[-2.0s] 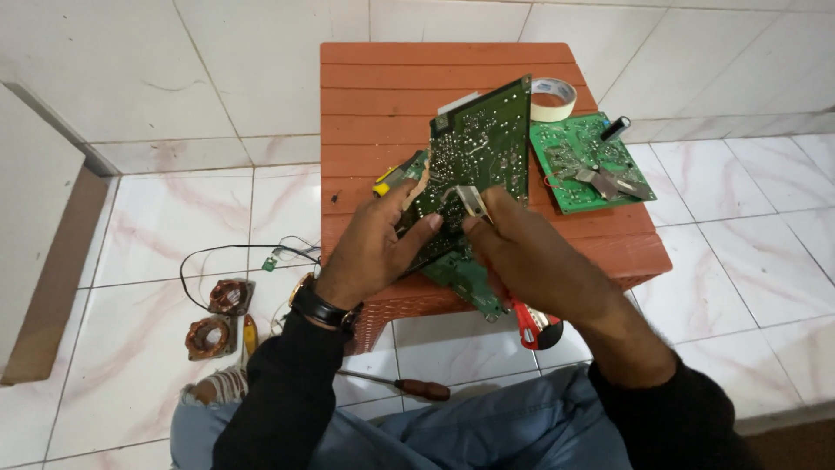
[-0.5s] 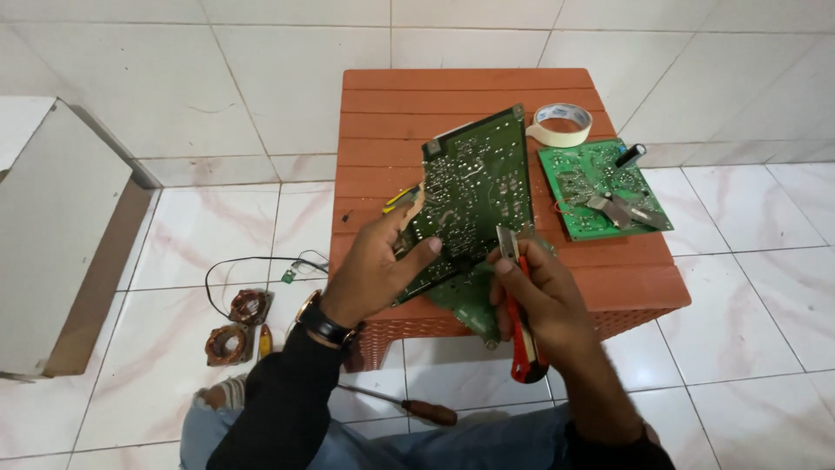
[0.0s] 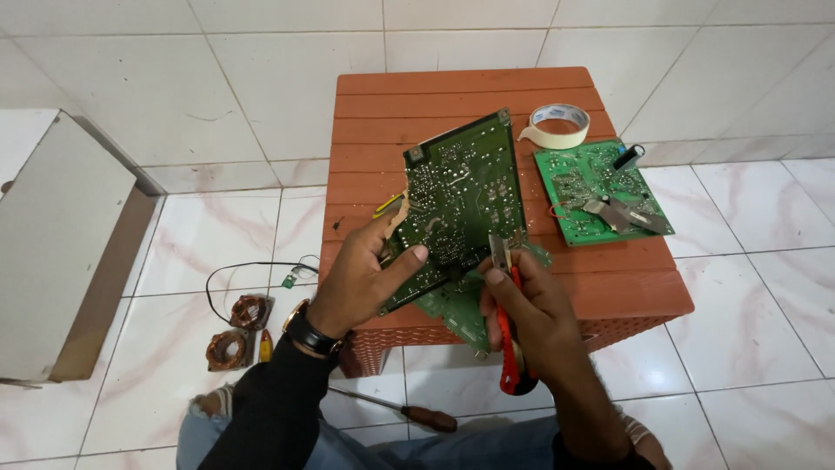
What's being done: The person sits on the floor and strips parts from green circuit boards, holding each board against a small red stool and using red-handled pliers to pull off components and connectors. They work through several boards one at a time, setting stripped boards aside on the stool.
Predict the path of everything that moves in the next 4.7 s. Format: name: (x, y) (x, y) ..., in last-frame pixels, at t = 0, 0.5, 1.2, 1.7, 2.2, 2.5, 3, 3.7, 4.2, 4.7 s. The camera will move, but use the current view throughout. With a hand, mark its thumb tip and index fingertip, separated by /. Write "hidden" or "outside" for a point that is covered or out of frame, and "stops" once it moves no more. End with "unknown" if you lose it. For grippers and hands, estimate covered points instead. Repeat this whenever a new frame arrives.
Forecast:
red-handled cutter tool: (506, 317) (505, 319) (509, 317) (525, 307) (482, 301) (482, 285) (478, 283) stops
left hand: (428, 248)/(425, 219) (417, 259)/(426, 236) (417, 255)/(425, 235) (416, 255)/(421, 230) (417, 260)/(425, 220) (416, 260)/(426, 229) (414, 262)/(426, 241) (416, 242)/(425, 234) (398, 236)/(420, 249) (389, 229)/(422, 237)
right hand: (499, 270)/(482, 270) (497, 272)/(478, 272) (511, 263)/(483, 269) (507, 248)/(502, 273) (452, 256)/(456, 266) (454, 243)/(465, 253) (451, 239)/(466, 255) (445, 243)/(457, 263) (454, 228)/(467, 249) (411, 252)/(460, 253)

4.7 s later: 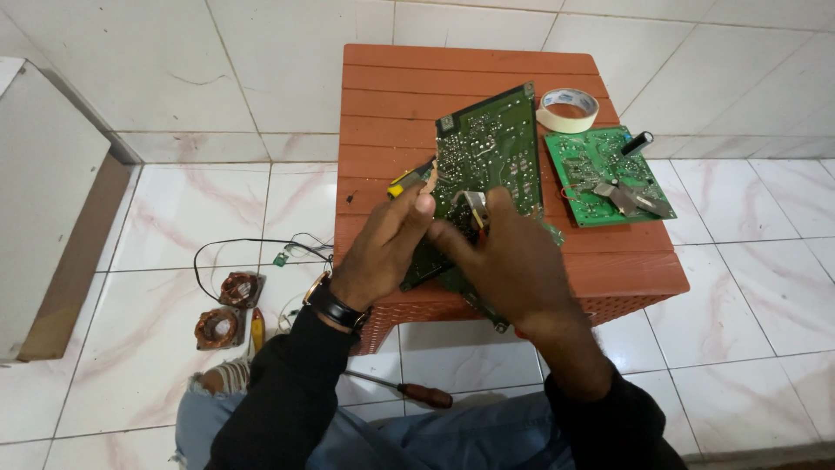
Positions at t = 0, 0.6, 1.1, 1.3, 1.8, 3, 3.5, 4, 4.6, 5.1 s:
red-handled cutter tool: (497, 255) (493, 255) (493, 254) (491, 253) (491, 253) (498, 277) (496, 261) (491, 255) stops
left hand: (419, 198)/(444, 210) (423, 198)/(447, 182) (420, 195)/(441, 184) (421, 196)/(441, 180) (419, 196)/(446, 192) (400, 201)/(434, 196) (431, 202)/(446, 220) (437, 199)/(443, 228) (438, 199)/(440, 227) (434, 192)/(437, 218)
right hand: (435, 223)/(481, 227) (418, 243)/(479, 229) (418, 242)/(479, 227) (417, 243)/(476, 228) (420, 243)/(477, 228) (468, 267)/(475, 216) (469, 248)/(478, 227) (470, 239)/(474, 232) (468, 245)/(473, 248) (456, 245)/(472, 248)

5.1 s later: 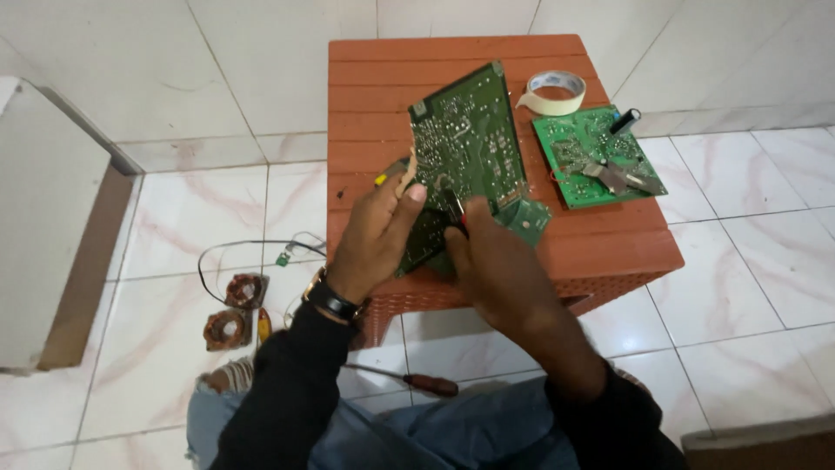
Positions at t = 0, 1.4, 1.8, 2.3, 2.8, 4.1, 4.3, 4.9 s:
right hand: (448, 231)/(465, 233) (460, 208)/(471, 222) (458, 206)/(473, 220) (458, 209)/(469, 223) (459, 215)/(464, 230) (461, 192)/(475, 220) (458, 190)/(462, 221) (461, 193)/(480, 216)

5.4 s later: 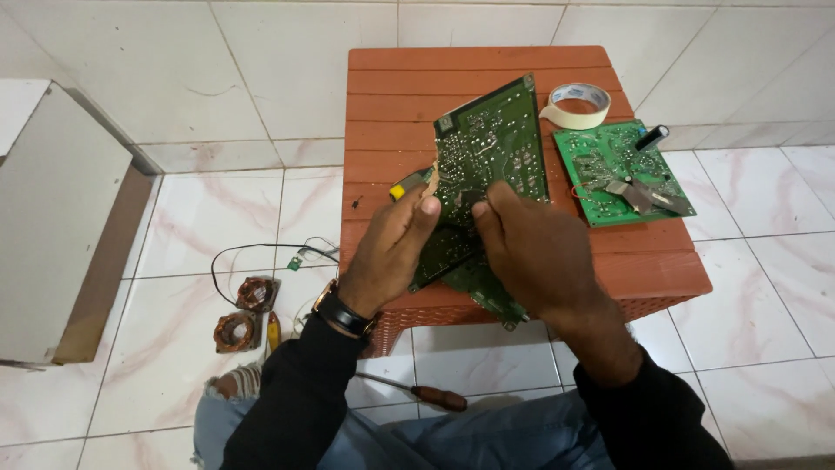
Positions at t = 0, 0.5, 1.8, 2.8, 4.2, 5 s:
red-handled cutter tool: (508, 244) (505, 245) (504, 248) (535, 253) (530, 263) (528, 262)
left hand: (430, 196)/(447, 227) (428, 195)/(448, 226) (428, 196)/(446, 228) (434, 197)/(444, 225) (454, 214)/(452, 224) (449, 212)/(448, 215)
right hand: (479, 204)/(500, 227) (479, 203)/(497, 231) (475, 208)/(492, 231) (507, 203)/(514, 232) (508, 214)/(502, 246) (508, 215)/(499, 243)

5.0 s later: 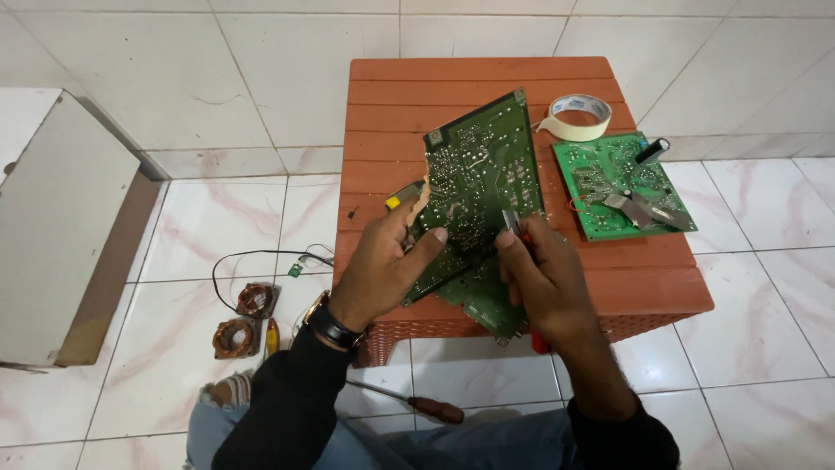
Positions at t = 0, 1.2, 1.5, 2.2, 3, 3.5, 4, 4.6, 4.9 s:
red-handled cutter tool: (526, 281) (531, 284) (530, 284) (503, 255) (498, 249) (496, 258) (509, 248) (493, 242) (492, 247)
left hand: (445, 231)/(445, 233) (447, 241)/(450, 227) (446, 240)/(451, 226) (452, 233)/(448, 229) (452, 237)/(443, 238) (453, 239)/(440, 236) (459, 239)/(447, 239) (461, 249)/(440, 208) (456, 248)/(441, 213)
right hand: (506, 233)/(498, 260) (507, 233)/(503, 270) (506, 236)/(503, 261) (463, 206)/(476, 209) (456, 207)/(472, 221) (457, 217)/(471, 234) (467, 219)/(479, 221) (458, 207)/(467, 214) (459, 208)/(468, 216)

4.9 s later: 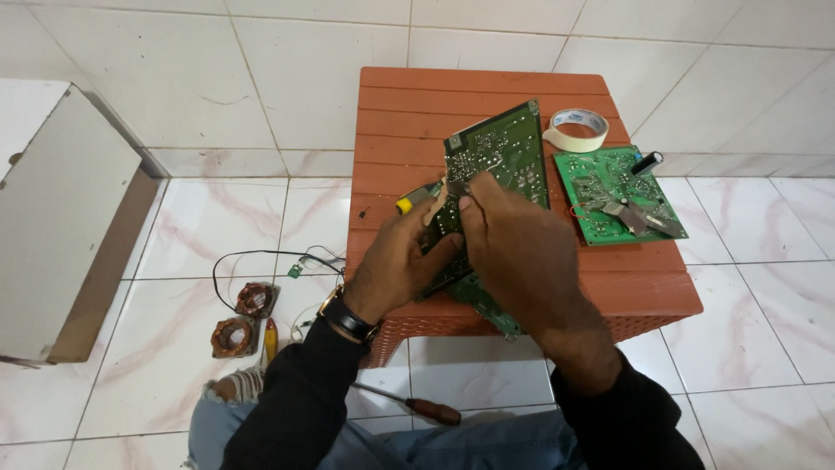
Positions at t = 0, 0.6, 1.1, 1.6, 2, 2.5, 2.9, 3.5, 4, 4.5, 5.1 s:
left hand: (466, 239)/(450, 207) (464, 234)/(451, 208) (462, 229)/(455, 221) (463, 233)/(462, 217) (459, 238)/(458, 216) (460, 235)/(455, 210) (454, 231)/(450, 207) (450, 216)/(447, 220) (399, 216)/(465, 232) (408, 221)/(458, 236) (414, 226)/(444, 253)
right hand: (470, 200)/(477, 210) (467, 207)/(475, 220) (463, 213)/(470, 227) (465, 208)/(472, 224) (463, 207)/(473, 220) (464, 207)/(472, 220) (466, 209)/(476, 221) (441, 218)/(472, 212) (417, 225)/(479, 215) (417, 226)/(480, 219) (423, 229)/(483, 231)

